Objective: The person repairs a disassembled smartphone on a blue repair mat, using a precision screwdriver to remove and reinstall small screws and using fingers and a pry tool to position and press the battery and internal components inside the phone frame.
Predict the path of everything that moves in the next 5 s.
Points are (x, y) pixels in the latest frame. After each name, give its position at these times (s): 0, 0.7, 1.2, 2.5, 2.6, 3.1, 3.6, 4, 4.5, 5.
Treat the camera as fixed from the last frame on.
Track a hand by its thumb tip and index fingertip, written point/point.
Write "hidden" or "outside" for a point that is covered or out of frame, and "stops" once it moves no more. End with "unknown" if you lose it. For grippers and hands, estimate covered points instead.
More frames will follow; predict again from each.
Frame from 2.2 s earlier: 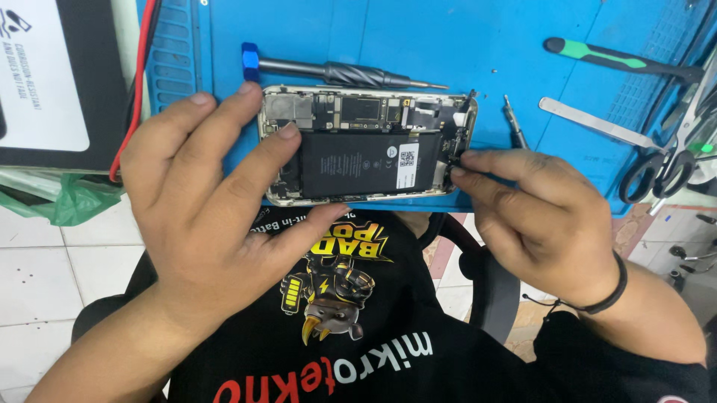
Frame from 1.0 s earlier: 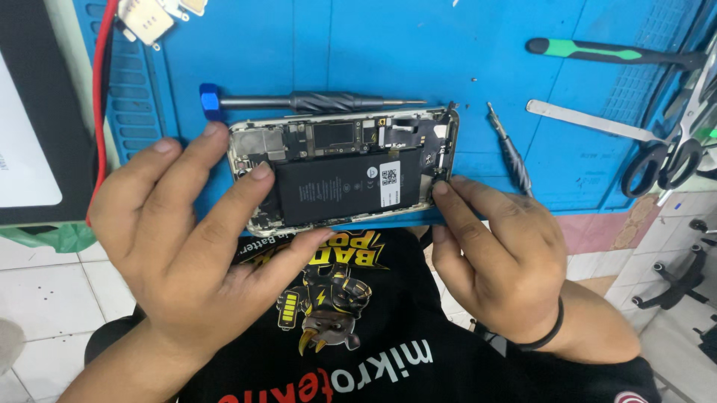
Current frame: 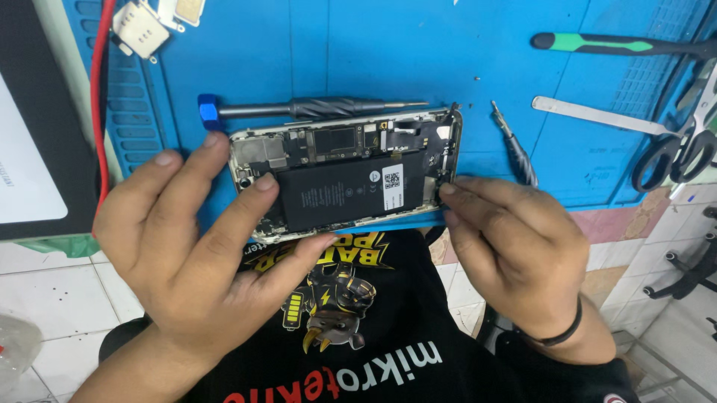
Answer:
opened smartphone with black battery: (344, 176) (344, 180) (353, 185) (393, 199) (394, 199) (392, 201) (388, 199) (384, 200) (355, 188) (347, 187)
left hand: (319, 241)/(267, 189) (322, 246)/(268, 194) (414, 284)/(435, 265) (455, 236)/(512, 187) (465, 235)/(527, 193) (457, 237)/(530, 208) (458, 232)/(526, 223) (456, 251)/(503, 239) (417, 352)/(429, 314) (400, 350)/(403, 304)
right hand: (447, 212)/(448, 190) (450, 204)/(464, 196) (470, 216)/(479, 200) (471, 220)/(482, 213) (471, 219)/(481, 212) (480, 216)/(488, 210) (470, 219)/(475, 207) (473, 224)/(477, 205) (474, 227)/(456, 210) (446, 208)/(453, 197)

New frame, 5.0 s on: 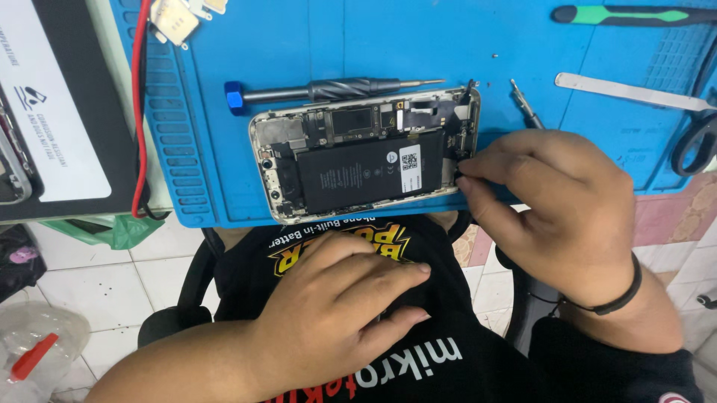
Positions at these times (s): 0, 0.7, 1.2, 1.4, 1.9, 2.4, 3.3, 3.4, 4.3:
opened smartphone with black battery: (364, 157) (367, 150) (377, 151) (377, 152) (368, 153) (353, 152) (349, 148) (352, 147) (364, 149)
left hand: (420, 322)/(422, 273) (426, 232)/(452, 165) (488, 158)/(520, 101) (493, 140)/(533, 72) (487, 150)/(479, 119) (456, 130)/(457, 115) (455, 126)/(463, 99) (461, 127)/(475, 90) (463, 117)/(505, 71)
right hand: (466, 177)/(472, 163) (460, 208)/(470, 169) (454, 210)/(476, 174) (448, 215)/(474, 175) (438, 226)/(469, 188) (416, 226)/(457, 184) (418, 217)/(454, 179) (419, 218)/(456, 176) (419, 219)/(464, 177)

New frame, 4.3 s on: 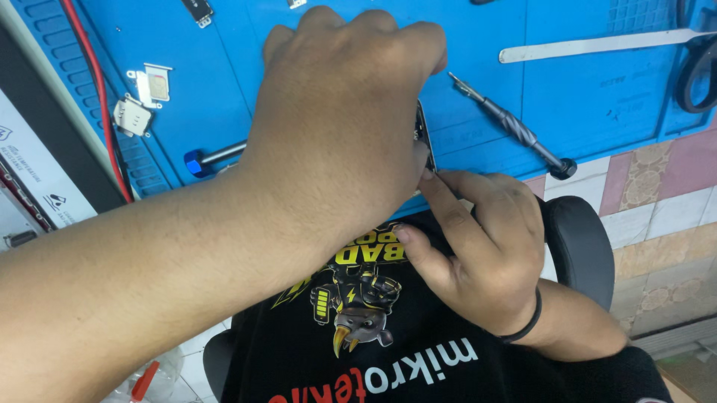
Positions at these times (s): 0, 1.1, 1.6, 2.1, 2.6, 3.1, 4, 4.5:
opened smartphone with black battery: (327, 176) (327, 175) (328, 177) (350, 181) stops
precision screwdriver with black cap: (511, 124) (511, 124) (511, 124) (511, 124) (527, 122) (507, 3) (598, 121) (584, 134)
left hand: (405, 127)/(423, 81) (409, 125)/(428, 67) (406, 138)/(432, 56) (376, 311)/(371, 224) (281, 372)/(233, 328) (257, 271)/(186, 256) (275, 249)/(195, 214) (247, 274)/(195, 283)
right hand: (395, 227)/(425, 181) (396, 223)/(425, 174) (400, 228)/(429, 179) (464, 201)/(482, 169) (534, 135)/(560, 138) (549, 45)/(555, 20) (610, 136)/(638, 125) (438, 191)/(426, 161)

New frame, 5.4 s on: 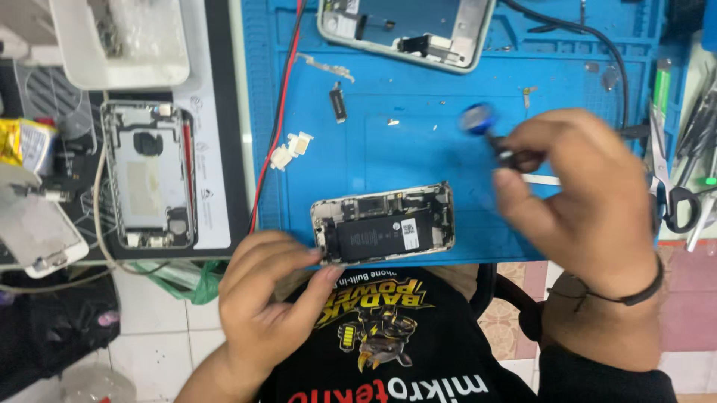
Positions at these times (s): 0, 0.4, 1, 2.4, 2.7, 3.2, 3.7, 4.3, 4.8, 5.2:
precision screwdriver with blue cap: (501, 151) (555, 139) (518, 113) (539, 159) (531, 170) (512, 210) (509, 208) (512, 209) (508, 209) (591, 219)
left hand: (336, 264)/(315, 251) (355, 245)/(333, 232) (363, 222)/(342, 210) (397, 158)/(397, 87) (407, 201)/(370, 114) (418, 229)/(358, 141) (419, 230)/(354, 131) (422, 235)/(361, 139) (442, 236)/(363, 135) (426, 216)/(425, 182)
right hand: (506, 176)/(524, 156) (539, 145)/(630, 108) (500, 116)/(564, 104) (531, 168)/(600, 145) (536, 173)/(600, 153) (509, 216)/(586, 191) (503, 213)/(576, 185) (503, 207)/(574, 180) (506, 211)/(575, 185) (575, 228)/(649, 206)

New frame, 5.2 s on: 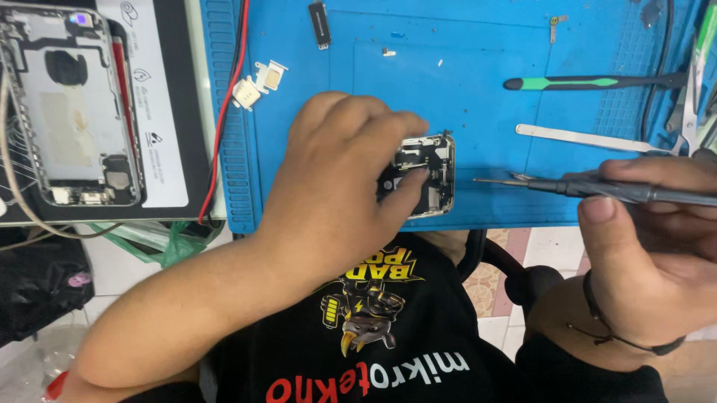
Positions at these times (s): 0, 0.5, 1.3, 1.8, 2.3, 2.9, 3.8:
precision screwdriver with blue cap: (605, 188) (546, 182) (528, 178) (525, 176) (522, 178) (584, 192) (532, 175)
left hand: (419, 178)/(422, 135) (445, 258)/(441, 177) (436, 257)/(440, 175) (439, 255)/(436, 174) (441, 256)/(437, 175) (451, 224)/(443, 112) (440, 263)/(442, 175)
right hand: (590, 198)/(688, 174) (521, 193)/(607, 175) (502, 178)/(551, 166) (498, 176)/(544, 166) (501, 187)/(544, 172) (582, 190)/(679, 151) (509, 183)/(600, 165)

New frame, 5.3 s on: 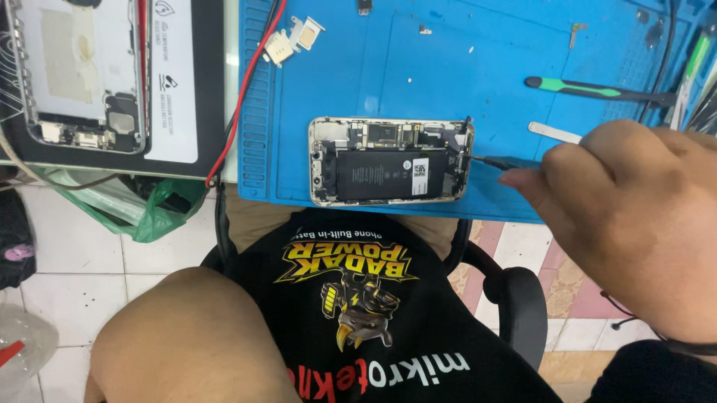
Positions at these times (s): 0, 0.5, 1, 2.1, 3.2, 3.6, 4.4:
precision screwdriver with blue cap: (532, 169) (545, 175) (554, 142) (521, 174) (503, 225) (576, 217) (541, 186)
right hand: (524, 199)/(557, 172) (530, 198)/(574, 188) (537, 164)/(552, 147) (524, 187)/(555, 167) (536, 230)/(530, 216) (574, 227)/(584, 211) (540, 207)/(553, 178)

